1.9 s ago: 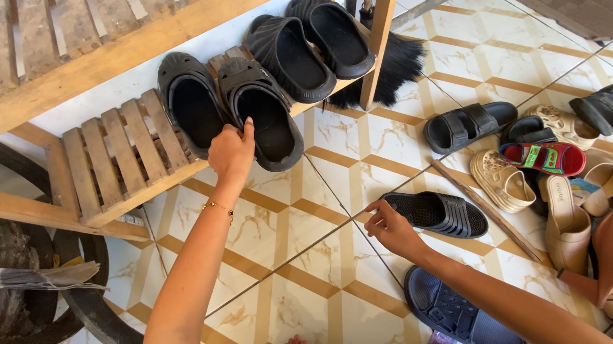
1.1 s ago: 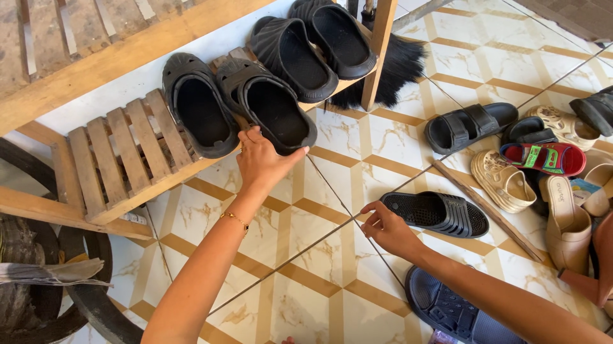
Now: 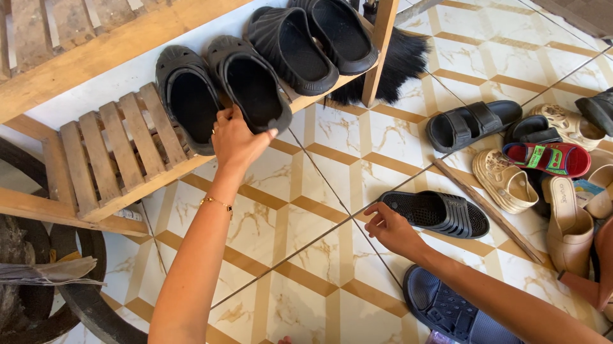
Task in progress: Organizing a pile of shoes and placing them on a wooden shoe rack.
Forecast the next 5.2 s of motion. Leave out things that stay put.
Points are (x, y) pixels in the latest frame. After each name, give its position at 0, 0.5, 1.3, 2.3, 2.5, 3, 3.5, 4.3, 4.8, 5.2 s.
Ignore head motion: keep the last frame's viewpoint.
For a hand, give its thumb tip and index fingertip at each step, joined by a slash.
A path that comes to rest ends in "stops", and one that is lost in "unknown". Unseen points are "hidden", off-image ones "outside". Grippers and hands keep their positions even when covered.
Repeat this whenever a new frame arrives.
dark gray clog (left shoe): (189, 98) (189, 98) (178, 97) (173, 96) (174, 97) (241, 135) stops
dark gray clog (right shoe): (249, 84) (244, 76) (238, 81) (232, 82) (232, 85) (249, 101) stops
purple sachet: (442, 338) (442, 338) (442, 338) (442, 338) (442, 338) (442, 338) (428, 300) (409, 248) (378, 252) (378, 252)
blue and white sachet: hidden hidden hidden hidden hidden hidden hidden (468, 318) (468, 318) (434, 327)
left hand: (273, 134)/(243, 113) (264, 124)/(232, 104) (225, 88)/(195, 95) (213, 80)/(176, 76) (205, 78)/(180, 81) (222, 96)/(198, 82) (320, 131)/(321, 112) (404, 245)/(391, 244) (379, 241)/(367, 226) (375, 240)/(364, 230)
right hand: (367, 226)/(367, 216) (368, 228)/(367, 220) (367, 239)/(366, 233) (368, 241)/(367, 237) (370, 243)/(370, 239) (395, 308)/(387, 297) (423, 339)/(419, 331) (418, 238)/(417, 238) (422, 322)/(420, 318) (421, 320)/(416, 314)

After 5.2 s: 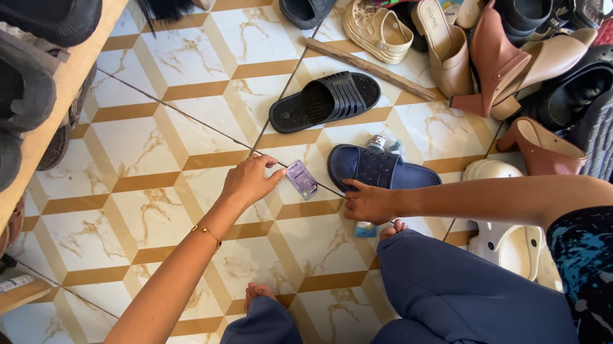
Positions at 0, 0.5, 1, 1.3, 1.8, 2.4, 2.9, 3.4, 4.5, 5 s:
blue and white sachet: (366, 227) (332, 188) stops
beige flat mule: (443, 48) (443, 48) (443, 48) (443, 48) (443, 48) (443, 48) (443, 48) (440, 36) (159, 152) outside
left hand: (286, 172)/(273, 164) (289, 163)/(279, 157) (287, 150)/(290, 120) (289, 150)/(293, 125) (291, 147)/(294, 125) (289, 146)/(294, 125) (285, 145)/(291, 124) (287, 147)/(288, 124) (139, 150)/(139, 157) outside
right hand: (360, 216)/(355, 212) (329, 120)/(338, 118) (404, 85)/(411, 94) (471, 74)/(471, 76) (477, 99)/(490, 99) (485, 121)/(495, 125) (475, 107)/(513, 93) (428, 91)/(437, 64) (233, 134)/(179, 143) (231, 198)/(200, 196)

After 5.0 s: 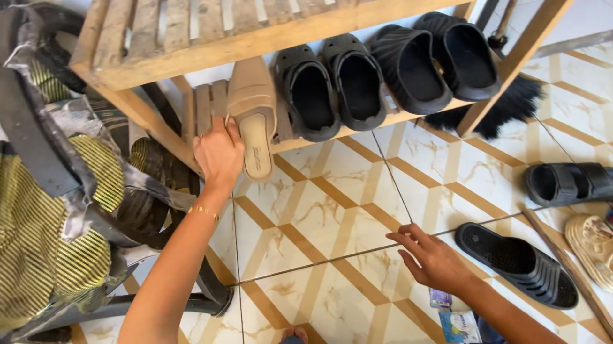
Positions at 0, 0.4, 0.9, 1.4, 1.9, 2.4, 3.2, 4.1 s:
beige flat mule: (253, 115) (221, 113) (218, 109) (213, 107) hidden hidden hidden hidden
left hand: (233, 120)/(229, 128) (210, 115)/(188, 115) (235, 137)/(215, 135) (228, 133)/(200, 124) (334, 130)/(332, 120) (412, 174)/(440, 173) (451, 215)/(470, 203) (407, 193)/(427, 179)
right hand: (401, 254)/(388, 235) (398, 303)/(382, 286) (393, 297)/(379, 281) (407, 303)/(399, 290) (462, 293)/(458, 283) (570, 299)/(568, 294) outside outside

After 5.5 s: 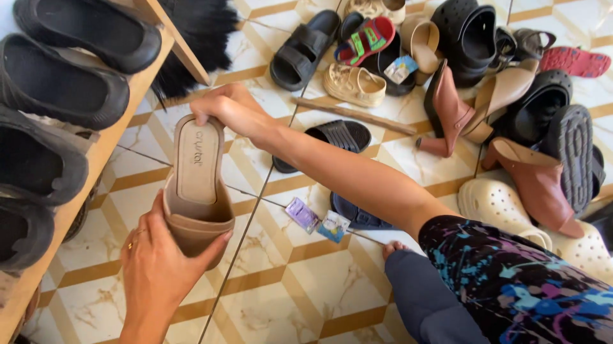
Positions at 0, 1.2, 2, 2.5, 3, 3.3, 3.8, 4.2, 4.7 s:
beige flat mule: (198, 191) outside outside outside outside outside stops
black slide with slotted strap: (326, 141) (326, 141) (326, 141) (326, 141) (326, 141) (326, 141) (326, 141) (326, 141) (302, 132)
left hand: (226, 237)/(160, 195) outside outside outside outside outside (162, 204)/(148, 192) (230, 180)/(226, 179) (250, 171)/(240, 175)
right hand: (197, 110)/(203, 123) (241, 234)/(238, 218) (245, 241)/(223, 226) (247, 239)/(226, 225) (246, 238)/(228, 223) (245, 233)/(229, 223) (224, 195)/(227, 196) (281, 137)/(281, 130) (305, 134)/(329, 114)

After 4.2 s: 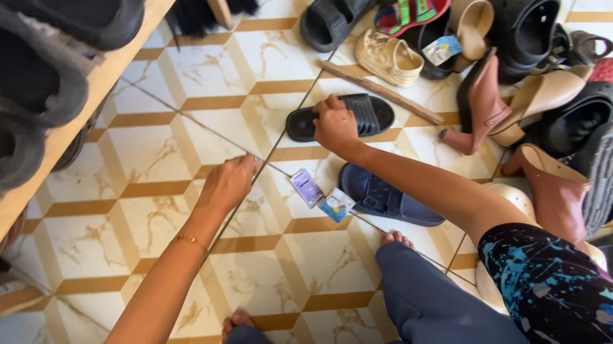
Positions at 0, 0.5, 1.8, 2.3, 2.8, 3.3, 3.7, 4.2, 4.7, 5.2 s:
black slide with slotted strap: (340, 117) (338, 119) (281, 171) (280, 174) (267, 176) (74, 227) outside outside outside outside
left hand: (255, 166)/(250, 163) (277, 157)/(266, 160) (264, 173)/(254, 175) (262, 177)/(254, 179) (244, 181)/(239, 184) (40, 253)/(41, 259) outside outside outside outside
right hand: (316, 122)/(317, 114) (341, 122)/(372, 102) (287, 166)/(272, 130) (286, 169)/(276, 142) (273, 134)/(275, 117) (286, 147)/(288, 132) (293, 141)/(298, 129) (294, 143)/(298, 133) (301, 151)/(297, 144) (294, 142)/(300, 131)

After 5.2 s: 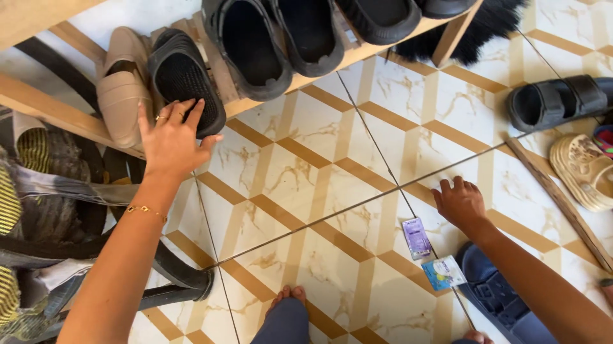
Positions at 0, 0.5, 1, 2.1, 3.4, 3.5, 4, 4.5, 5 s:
black slide with slotted strap: (186, 82) (179, 66) (177, 60) hidden hidden hidden hidden hidden (194, 54)
black slide with slotted strap: hidden hidden hidden hidden outside outside outside (612, 143) (353, 176)
left hand: (218, 135)/(199, 102) (208, 117)/(187, 86) (222, 116)/(194, 81) (421, 213)/(431, 201) (446, 203)/(450, 184) (447, 205)/(451, 187) (429, 180)/(432, 162) (409, 187)/(399, 180) (361, 199)/(350, 178)
right hand: (433, 191)/(444, 185) (437, 194)/(449, 188) (437, 194)/(448, 187) (541, 200)/(541, 201) outside outside unknown

